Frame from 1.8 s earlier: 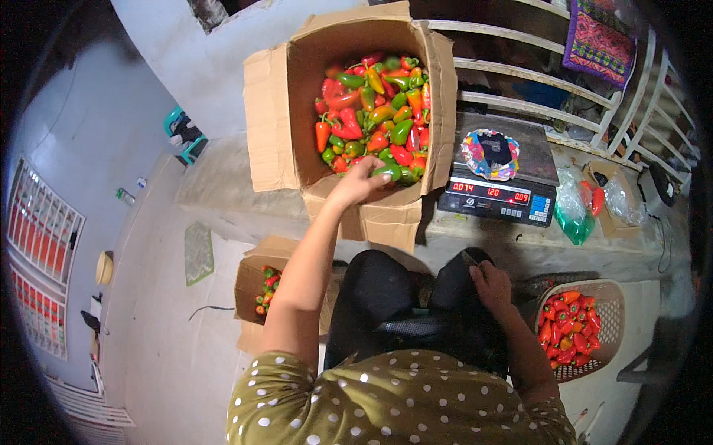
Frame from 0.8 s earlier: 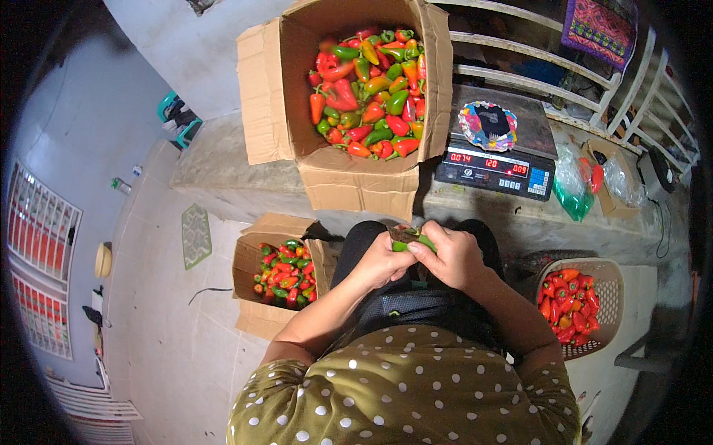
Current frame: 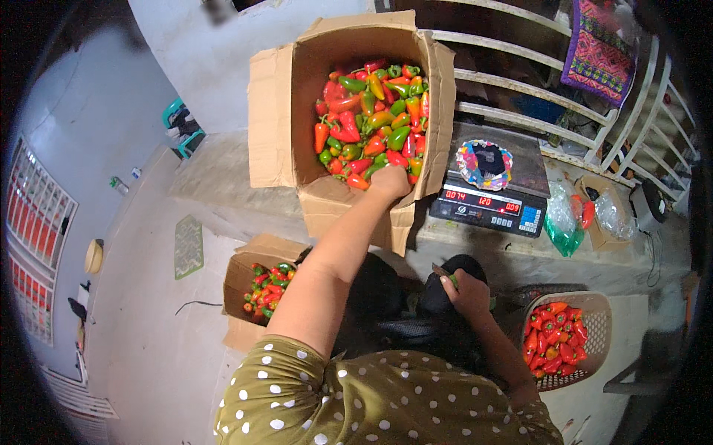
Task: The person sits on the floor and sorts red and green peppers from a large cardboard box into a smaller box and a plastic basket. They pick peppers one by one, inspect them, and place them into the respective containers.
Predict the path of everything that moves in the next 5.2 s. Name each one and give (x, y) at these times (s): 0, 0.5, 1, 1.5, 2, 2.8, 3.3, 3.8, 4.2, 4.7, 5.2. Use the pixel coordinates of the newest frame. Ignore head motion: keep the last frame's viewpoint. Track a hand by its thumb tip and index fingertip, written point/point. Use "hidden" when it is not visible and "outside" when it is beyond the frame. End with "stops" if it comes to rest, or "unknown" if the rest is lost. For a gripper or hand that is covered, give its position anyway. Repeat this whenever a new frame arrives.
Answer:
small green-handled knife: (447, 276) (438, 265) (401, 274) (445, 255) (423, 259) (459, 261) (449, 271) (449, 267) (449, 267) (448, 266) (444, 271)
green pepper: (361, 198) (364, 227) (357, 263) (348, 305) hidden hidden hidden hidden hidden hidden hidden
orange-red pepper with green patch: (393, 189) (377, 198) (394, 276) (358, 270) (399, 263) hidden hidden hidden hidden hidden hidden
red pepper: hidden hidden (380, 185) (380, 185) (380, 185) (380, 185) (370, 210) (360, 235) (285, 263) hidden hidden
left hand: (404, 183)/(397, 175) (371, 199)/(378, 189) (406, 295)/(408, 278) (367, 282)/(373, 280) (391, 276)/(389, 268) (293, 251)/(275, 230) (389, 181)/(384, 174) (363, 248)/(372, 222) (286, 273)/(288, 249) (361, 190)/(340, 156) (425, 110)/(420, 89)
right hand: (444, 280)/(458, 284) (429, 272)/(435, 252) (400, 282)/(400, 259) (441, 263)/(444, 254) (405, 269)/(401, 250) (454, 268)/(459, 253) (451, 279)/(459, 269) (450, 276)/(456, 265) (450, 276)/(457, 265) (448, 274)/(455, 265) (445, 281)/(451, 270)

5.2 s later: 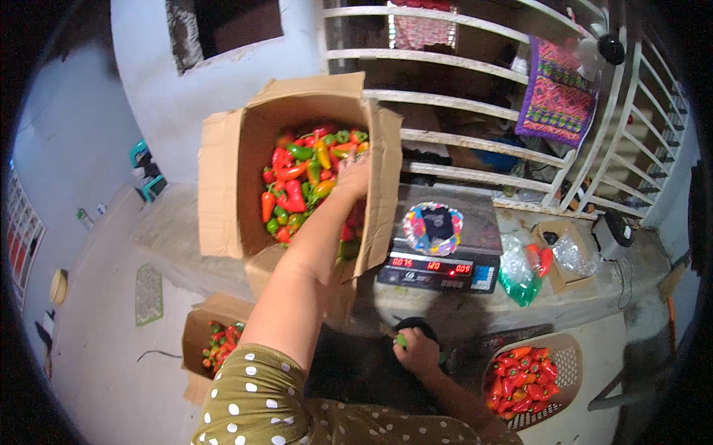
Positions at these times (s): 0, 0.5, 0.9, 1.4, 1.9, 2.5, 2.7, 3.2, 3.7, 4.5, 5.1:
small green-handled knife: (396, 336) (398, 338) (400, 333) (372, 325) (346, 339) (402, 304) (390, 314) (386, 330) (407, 316) (410, 317) (415, 320)
red-orange pepper: hidden hidden hidden (311, 273) (337, 334) (297, 343) (307, 337) (233, 331) hidden hidden hidden
left hand: (375, 176)/(372, 154) (372, 194)/(369, 175) (362, 224)/(358, 207) (307, 281)/(308, 271) (348, 343)/(346, 335) (305, 357)/(312, 348) (292, 328)/(325, 322) (240, 337)/(223, 324) (373, 355)/(370, 349) (394, 358)/(392, 353) (393, 359)/(389, 354)
right hand: (397, 345)/(403, 334) (396, 344)/(403, 336) (401, 342)/(408, 333) (376, 335)/(379, 312) (343, 347)/(346, 325) (401, 311)/(401, 301) (391, 327)/(394, 317) (386, 339)/(394, 328) (405, 322)/(414, 313) (405, 324)/(416, 317) (412, 327)/(422, 318)

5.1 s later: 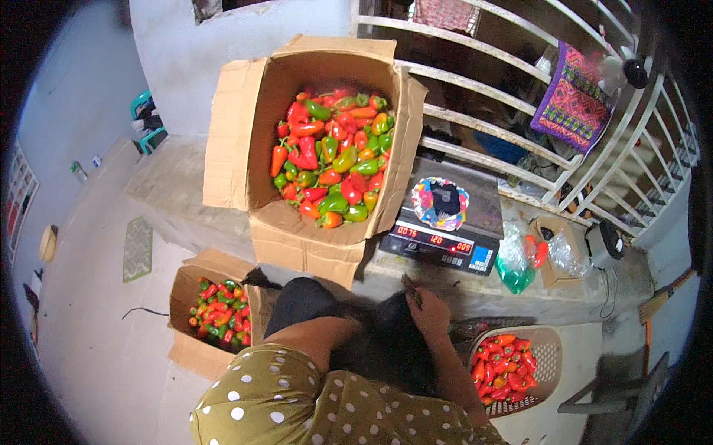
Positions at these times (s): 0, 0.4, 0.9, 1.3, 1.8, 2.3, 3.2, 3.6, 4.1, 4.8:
small green-handled knife: (412, 290) (412, 290) (408, 287) (388, 302) (353, 320) (371, 311) (396, 298) (394, 298) (394, 294) (365, 308)
half red, half green pepper: hidden hidden (358, 318) (352, 305) (344, 320) (332, 339) hidden hidden hidden hidden
green pepper with orange patch: (333, 205) (333, 205) (333, 205) (333, 205) (333, 205) (333, 205) (333, 205) (331, 219) (328, 242) (335, 285)
left hand: (383, 329)/(380, 324) (382, 330)/(379, 326) (358, 319)/(358, 312) (340, 311)/(347, 299) (357, 334)/(355, 321) (336, 354)/(348, 333) (189, 265)/(194, 254) (341, 206)/(332, 185) (338, 258)/(339, 241) (342, 302)/(340, 282)
right hand: (409, 297)/(419, 290) (407, 296)/(417, 290) (401, 296)/(409, 286) (380, 315)/(385, 300) (358, 329)/(371, 327) (373, 315)/(382, 308) (401, 306)/(411, 313) (396, 306)/(409, 311) (394, 302)/(400, 306) (359, 317)/(379, 313)

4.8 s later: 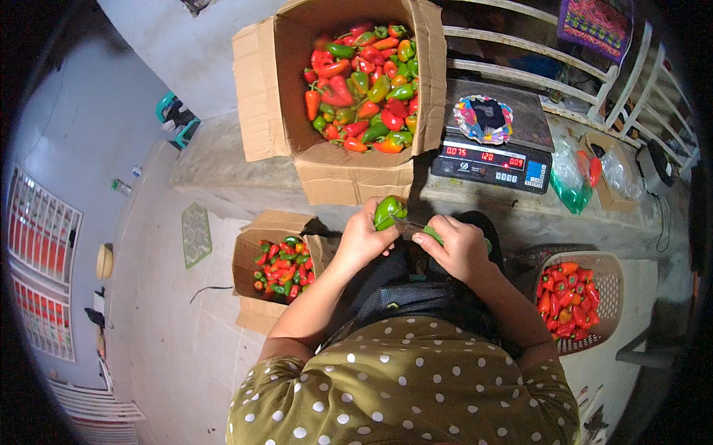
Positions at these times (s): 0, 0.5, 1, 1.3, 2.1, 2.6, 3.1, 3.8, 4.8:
small green-handled knife: (421, 229) (415, 229) (418, 226) (448, 203) (465, 216) (466, 213) (410, 233) (451, 222) (447, 229)
green pepper with orange patch: (389, 212) (392, 220) (397, 232) (374, 240) hidden hidden hidden hidden hidden
orange pepper: (388, 146) (388, 146) (388, 146) (388, 146) (388, 146) (372, 130) (390, 230) (363, 225) hidden
left hand: (397, 228)/(393, 208) (404, 236)/(401, 210) (409, 246)/(400, 228) (380, 262)/(384, 227) (379, 134)/(381, 120) (367, 120)/(380, 112) (400, 244)/(408, 230) (336, 212)/(372, 204) (279, 225)/(244, 218)
right hand: (416, 239)/(437, 234) (416, 235)/(417, 210) (419, 232)/(413, 211) (457, 213)/(452, 197) (470, 225)/(471, 218) (470, 223)/(469, 212) (412, 243)/(411, 219) (460, 231)/(459, 224) (454, 236)/(459, 233)

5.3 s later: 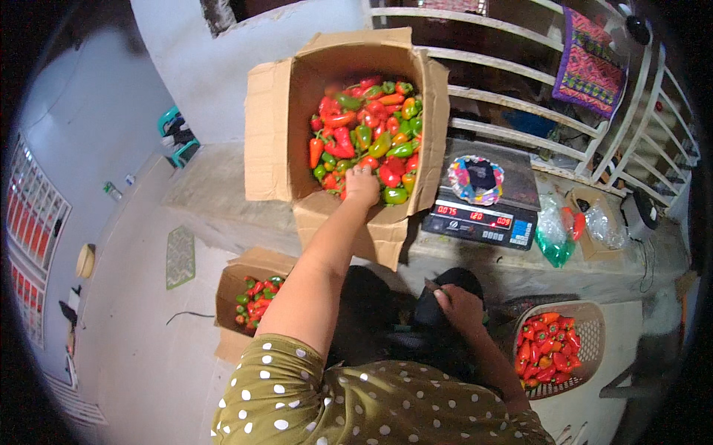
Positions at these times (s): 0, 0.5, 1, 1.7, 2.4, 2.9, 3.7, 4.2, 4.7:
small green-handled knife: (435, 287) (437, 273) (409, 283) (443, 284) (440, 288) (443, 285) (447, 287) (449, 286) (410, 273)
dark green pepper: (372, 195) (369, 199) (399, 288) (281, 282) hidden hidden hidden hidden hidden
olive-green pepper: hidden hidden (391, 162) (391, 162) (353, 179) (324, 193) hidden hidden hidden
bright green pepper: hidden hidden (400, 175) (400, 175) (400, 175) (400, 175) (400, 175) (385, 208) (368, 246)
left hand: (372, 188)/(370, 181) (367, 216)/(371, 203) (408, 302)/(412, 287) (292, 286)/(277, 277) (386, 155)/(381, 159) (315, 183)/(332, 191) (233, 196)/(224, 201) (403, 179)/(399, 166) (377, 259)/(382, 246)
right hand: (438, 294)/(446, 291) (438, 284)/(443, 268) (410, 291)/(411, 273) (447, 293)/(452, 286) (443, 294)/(450, 288) (446, 294)/(452, 289) (449, 295)/(456, 291) (451, 292)/(457, 288) (412, 284)/(411, 270)

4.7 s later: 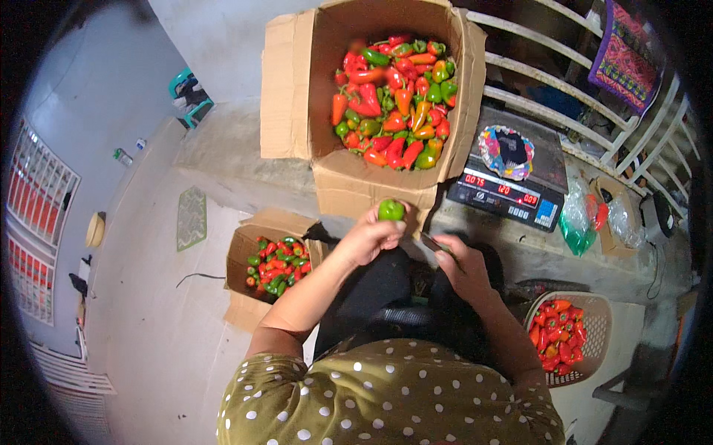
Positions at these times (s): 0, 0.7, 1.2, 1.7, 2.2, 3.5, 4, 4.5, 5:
small green-handled knife: (435, 244) (459, 233) (510, 152) (453, 224) (481, 209) (437, 230) hidden hidden hidden
colorful patterned cloth: (506, 152) (506, 152) (506, 148) (442, 224) (442, 219) (417, 234) (409, 261) (506, 195) (512, 199)
bright green pepper: (391, 211) (385, 273) (423, 225) (417, 234) (411, 243) (406, 261) (370, 232) hidden hidden
left hand: (401, 227)/(406, 212) (391, 291)/(397, 271) (427, 243)/(432, 223) (450, 245)/(451, 232) (412, 263)/(421, 235) (415, 264)/(401, 246) (387, 238)/(372, 215) (305, 211)/(279, 186) (436, 124)/(422, 112)
right hand: (435, 255)/(436, 240) (462, 245)/(460, 238) (510, 156)/(520, 149) (445, 230)/(458, 204) (461, 205)/(453, 201) (422, 235)/(426, 223) (411, 258)/(411, 239) (511, 197)/(518, 187) (515, 205)/(526, 195)

